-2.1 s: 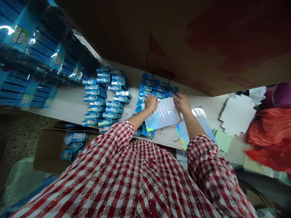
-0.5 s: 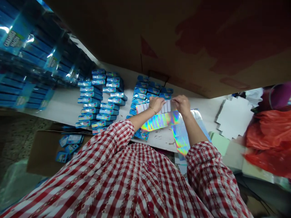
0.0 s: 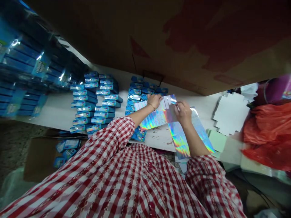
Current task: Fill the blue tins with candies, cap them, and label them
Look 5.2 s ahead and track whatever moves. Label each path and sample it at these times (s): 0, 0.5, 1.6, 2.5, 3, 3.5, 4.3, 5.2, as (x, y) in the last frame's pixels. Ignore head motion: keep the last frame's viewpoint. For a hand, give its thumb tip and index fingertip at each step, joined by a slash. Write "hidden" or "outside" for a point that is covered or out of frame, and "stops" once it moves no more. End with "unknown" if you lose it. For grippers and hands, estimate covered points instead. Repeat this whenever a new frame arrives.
holographic label strip: (173, 104) (149, 117) (126, 125) hidden hidden hidden hidden hidden
holographic label strip: hidden hidden hidden hidden (172, 111) (131, 125) (126, 120) (129, 124)
left hand: (163, 98)/(161, 101) (146, 109)/(149, 111) (121, 124)/(120, 121) (151, 102)/(150, 101) (151, 101)/(151, 99) (124, 129)/(127, 121) (120, 119)/(120, 114) (119, 121)/(124, 117)
right hand: (175, 105)/(173, 106) (153, 119)/(154, 120) (130, 126)/(130, 124) (169, 98)/(168, 95) (176, 116)/(175, 114) (131, 126)/(135, 127) (128, 120)/(130, 121) (142, 119)/(140, 114)

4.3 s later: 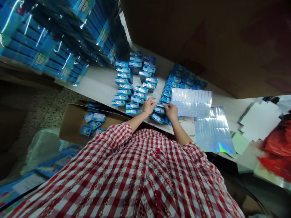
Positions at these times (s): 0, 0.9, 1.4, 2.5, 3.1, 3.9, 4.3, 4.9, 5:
holographic label sheet: (191, 102) (191, 102) (192, 104) (190, 111) (195, 110) (200, 104) (207, 110) (192, 111) (192, 112)
left hand: (156, 103)/(156, 99) (152, 105)/(156, 102) (175, 101)/(172, 91) (173, 106)/(172, 96) (177, 102)/(177, 97) (189, 103)/(189, 100) (195, 107)/(198, 100) (190, 84)/(183, 88) (191, 83)/(184, 89)
right hand: (164, 105)/(164, 107) (180, 107)/(178, 102) (206, 106)/(208, 103) (214, 119)/(211, 115) (218, 121)/(217, 119) (199, 113)/(208, 102) (196, 103)/(191, 105) (231, 111)/(224, 113) (233, 109)/(226, 110)

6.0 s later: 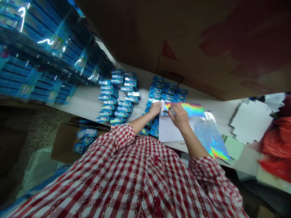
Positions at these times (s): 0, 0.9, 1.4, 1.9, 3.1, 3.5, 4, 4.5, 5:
holographic label strip: (165, 111) (148, 110) (147, 115) hidden hidden hidden hidden hidden hidden
holographic label strip: hidden hidden hidden hidden (164, 111) (149, 110) (149, 107) (149, 109) hidden
left hand: (164, 103)/(163, 106) (144, 108)/(144, 104) (142, 107)/(143, 103) (162, 99)/(160, 100) (161, 102)/(162, 101) (146, 110)/(145, 108) (146, 103)/(145, 103) (146, 105)/(148, 103) (164, 95)/(165, 97)
right hand: (170, 109)/(167, 110) (153, 111)/(152, 112) (153, 115)/(151, 111) (176, 102)/(174, 100) (171, 110)/(170, 112) (154, 111)/(154, 112) (154, 105)/(154, 106) (154, 109)/(153, 105) (182, 100)/(179, 98)

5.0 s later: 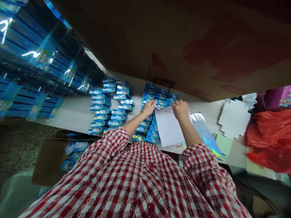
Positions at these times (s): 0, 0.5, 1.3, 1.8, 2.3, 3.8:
holographic label sheet: (170, 124) (176, 125) (174, 122) (176, 119) (176, 119) (175, 123)
holographic label strip: hidden hidden (169, 112) (144, 109) (144, 106) hidden
left hand: (156, 101)/(157, 103) (165, 113)/(166, 110) (160, 104)/(161, 103) (140, 108)/(140, 106) unknown
right hand: (173, 105)/(171, 103) (170, 113)/(166, 108) (175, 112)/(173, 114) (148, 109)/(148, 111) (149, 106)/(149, 107) (170, 110)/(168, 110)

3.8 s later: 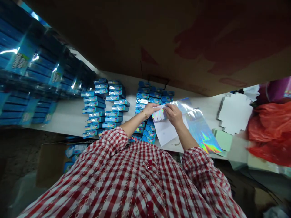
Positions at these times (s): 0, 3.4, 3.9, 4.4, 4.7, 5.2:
holographic label sheet: (170, 122) (242, 185) (275, 201) outside (266, 200) (248, 189)
right hand: (165, 109)/(163, 109) (207, 215)/(202, 207) unknown

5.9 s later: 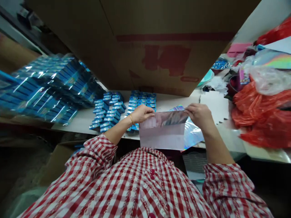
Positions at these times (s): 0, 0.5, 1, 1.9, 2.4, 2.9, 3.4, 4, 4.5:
holographic label sheet: (163, 129) (166, 130) (185, 122) (179, 117) (179, 117) (179, 117) (179, 117) (179, 117) (170, 110)
holographic label strip: hidden hidden (216, 123) (110, 96) (109, 97) (124, 95) (128, 95) (130, 94) (131, 94)
left hand: (155, 115)/(154, 117) (168, 118)/(170, 120) (173, 112)/(173, 113) (110, 95)/(118, 99) (116, 100)/(117, 100) (126, 98)/(126, 96) (129, 98)/(129, 96) (128, 100)/(131, 97) (145, 101)/(146, 102)
right hand: (180, 110)/(179, 110) (174, 123)/(169, 116) (217, 125)/(213, 126) (118, 98)/(122, 101) (118, 99)/(121, 102) (132, 97)/(133, 99) (135, 97)/(135, 98) (139, 99)/(138, 98) (166, 101)/(166, 104)

